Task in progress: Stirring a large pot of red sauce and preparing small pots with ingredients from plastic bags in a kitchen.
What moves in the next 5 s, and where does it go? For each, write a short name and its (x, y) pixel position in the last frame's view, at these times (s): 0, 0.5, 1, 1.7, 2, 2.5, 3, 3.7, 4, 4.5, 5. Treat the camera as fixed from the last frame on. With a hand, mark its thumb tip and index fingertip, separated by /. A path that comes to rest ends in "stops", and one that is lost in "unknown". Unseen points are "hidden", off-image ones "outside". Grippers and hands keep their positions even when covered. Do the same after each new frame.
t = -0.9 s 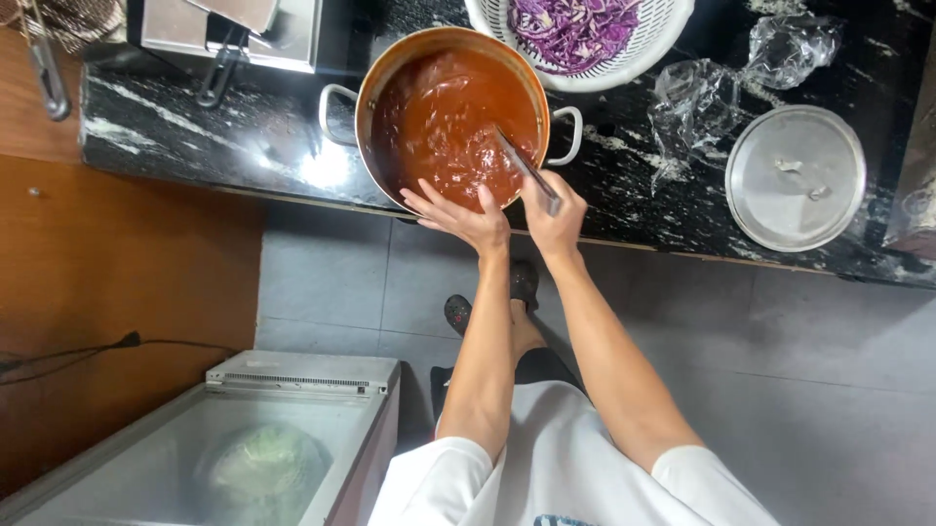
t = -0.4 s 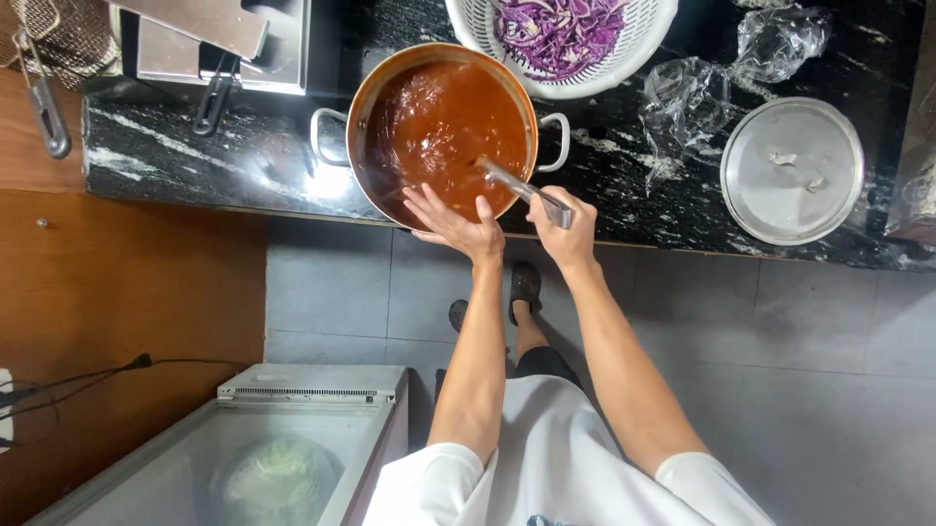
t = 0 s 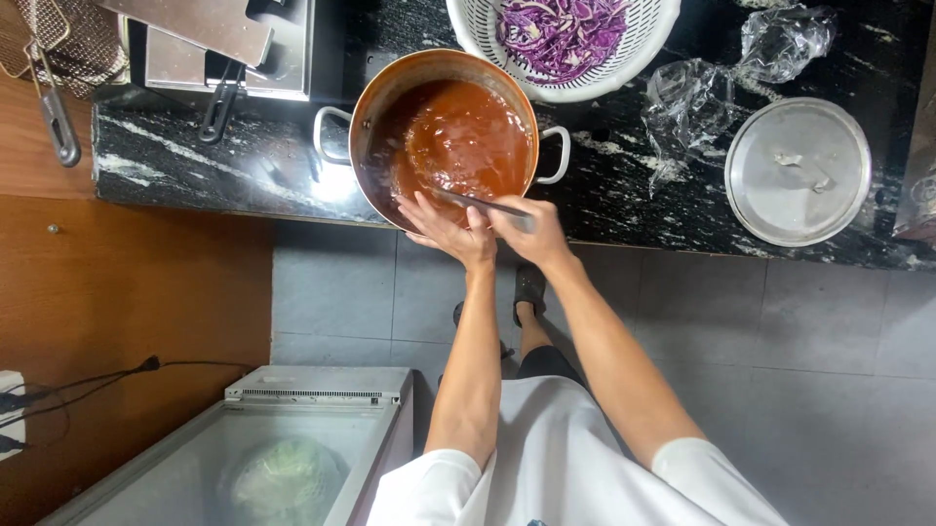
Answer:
metal tongs: (480, 205) (470, 196) (482, 162) (476, 186) (497, 186) (505, 171) (491, 192) (521, 177) (519, 213) (607, 260) (601, 262)
left hand: (471, 206)/(412, 193) (467, 207)/(415, 190) (470, 204)/(415, 190) (470, 203)/(417, 187) (470, 200)/(418, 187) (471, 200)/(418, 187) (471, 199)/(416, 185) (476, 205)/(425, 187) (494, 216)/(446, 191) (572, 239)/(564, 222) (580, 254)/(585, 249)
right hand: (494, 213)/(493, 203) (478, 203)/(481, 191) (483, 177)/(487, 165) (487, 200)/(488, 187) (496, 192)/(498, 183) (507, 177)/(507, 171) (496, 200)/(499, 196) (521, 189)/(523, 183) (521, 227)/(523, 206) (618, 304)/(640, 280) (654, 319)/(666, 299)

